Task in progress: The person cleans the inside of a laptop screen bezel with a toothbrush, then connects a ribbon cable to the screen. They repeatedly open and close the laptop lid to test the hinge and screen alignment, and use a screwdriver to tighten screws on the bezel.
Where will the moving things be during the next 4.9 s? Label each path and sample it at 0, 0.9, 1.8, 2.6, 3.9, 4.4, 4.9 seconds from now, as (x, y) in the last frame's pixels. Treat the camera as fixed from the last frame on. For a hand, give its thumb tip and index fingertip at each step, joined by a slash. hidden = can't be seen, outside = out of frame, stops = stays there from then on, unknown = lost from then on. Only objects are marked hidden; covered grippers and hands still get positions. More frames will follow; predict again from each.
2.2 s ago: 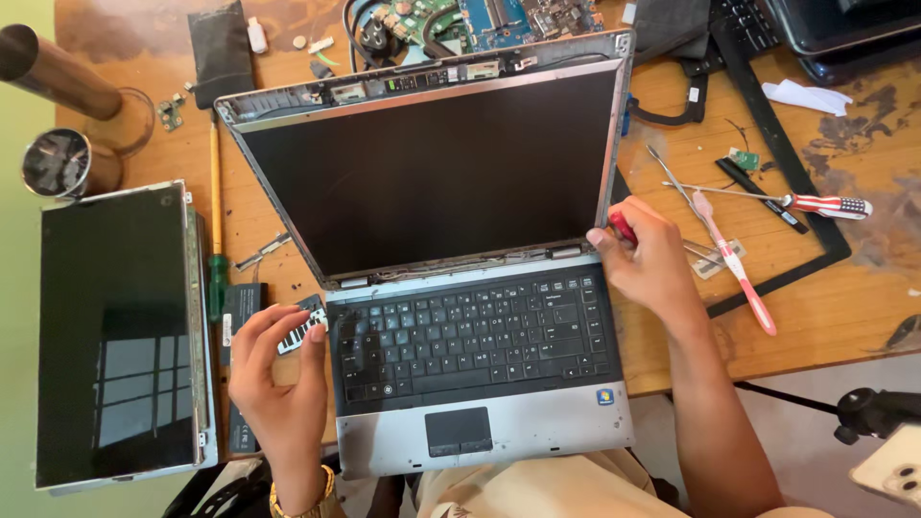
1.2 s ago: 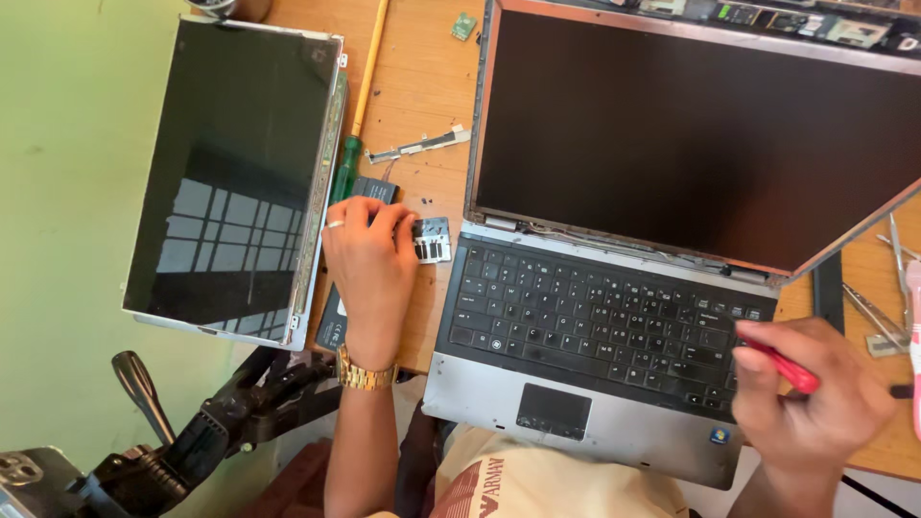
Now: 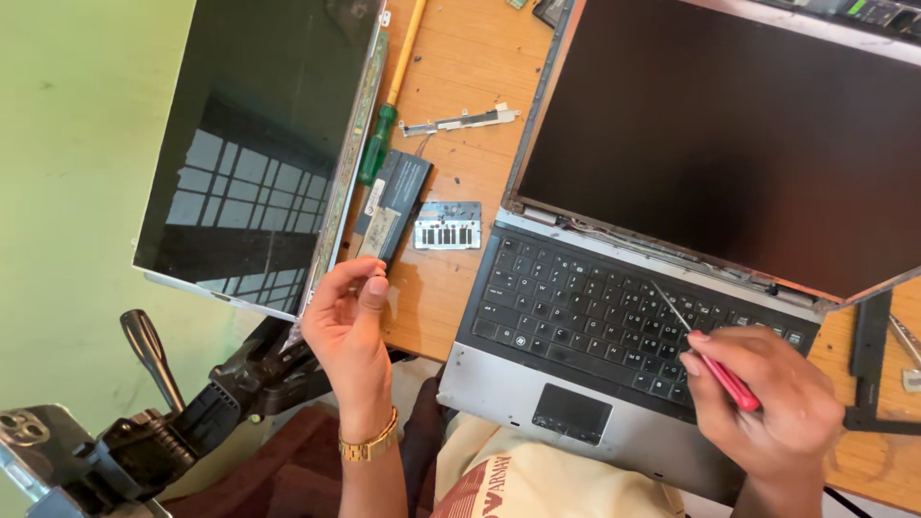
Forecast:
red-handled screwdriver: (712, 363) (712, 368) (712, 379) (716, 381) (717, 415) (722, 421) (722, 429)
left hand: (383, 278)/(371, 265) (451, 182)/(450, 176) (453, 221)/(446, 218) (447, 219)/(436, 221) (596, 335)/(607, 344) (602, 342)/(612, 353) (607, 343)/(613, 358)
right hand: (688, 348)/(706, 335) (688, 354)/(703, 342) (691, 365)/(706, 351) (694, 367)/(709, 357) (700, 415)/(718, 396) (704, 416)/(720, 402) (700, 419)/(721, 405)

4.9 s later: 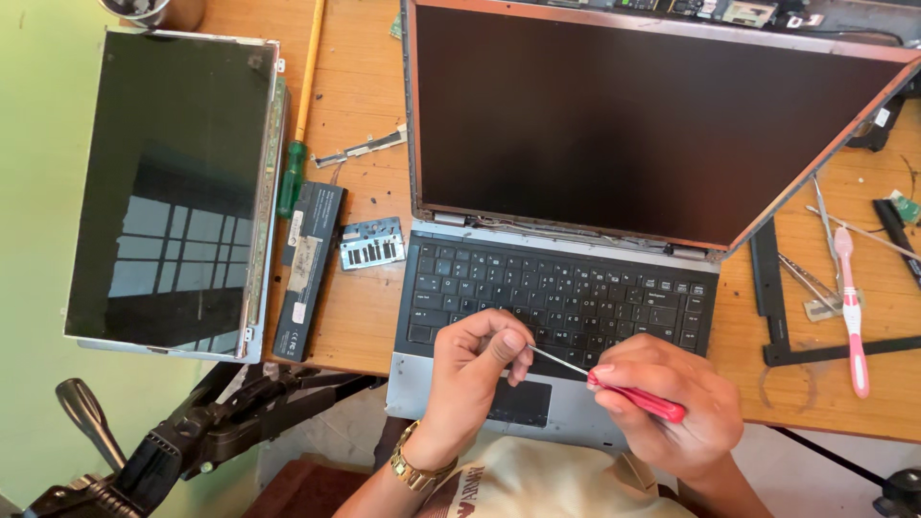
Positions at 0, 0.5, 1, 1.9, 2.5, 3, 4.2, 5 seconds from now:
red-handled screwdriver: (613, 384) (611, 370) (636, 360) (662, 119) outside outside (308, 15) (329, 22)
left hand: (517, 333)/(527, 347) (522, 329)/(531, 344) (484, 297)/(496, 290) (449, 124)/(406, 82) (448, 101)/(436, 89) (445, 98)/(441, 97) (447, 91)/(441, 85) (457, 92)/(452, 84)
right hand: (596, 380)/(607, 362) (594, 391)/(614, 351) (652, 382)/(634, 343) (684, 190)/(680, 117) outside outside (299, 39)/(282, 7) (272, 36)/(281, 20)

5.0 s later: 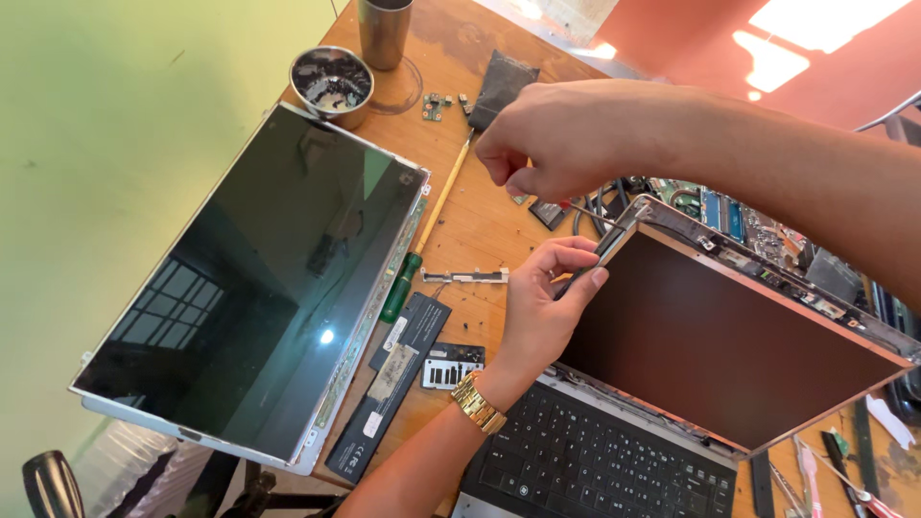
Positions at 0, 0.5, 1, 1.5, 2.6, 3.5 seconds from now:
red-handled screwdriver: (564, 203) (556, 192) (589, 212) (600, 209) (581, 202) (606, 202)
right hand: (516, 191)/(523, 183) (512, 205)/(526, 183) (527, 201)/(554, 191) (540, 201)/(570, 181) (560, 195)/(576, 178) (579, 193)/(591, 172)

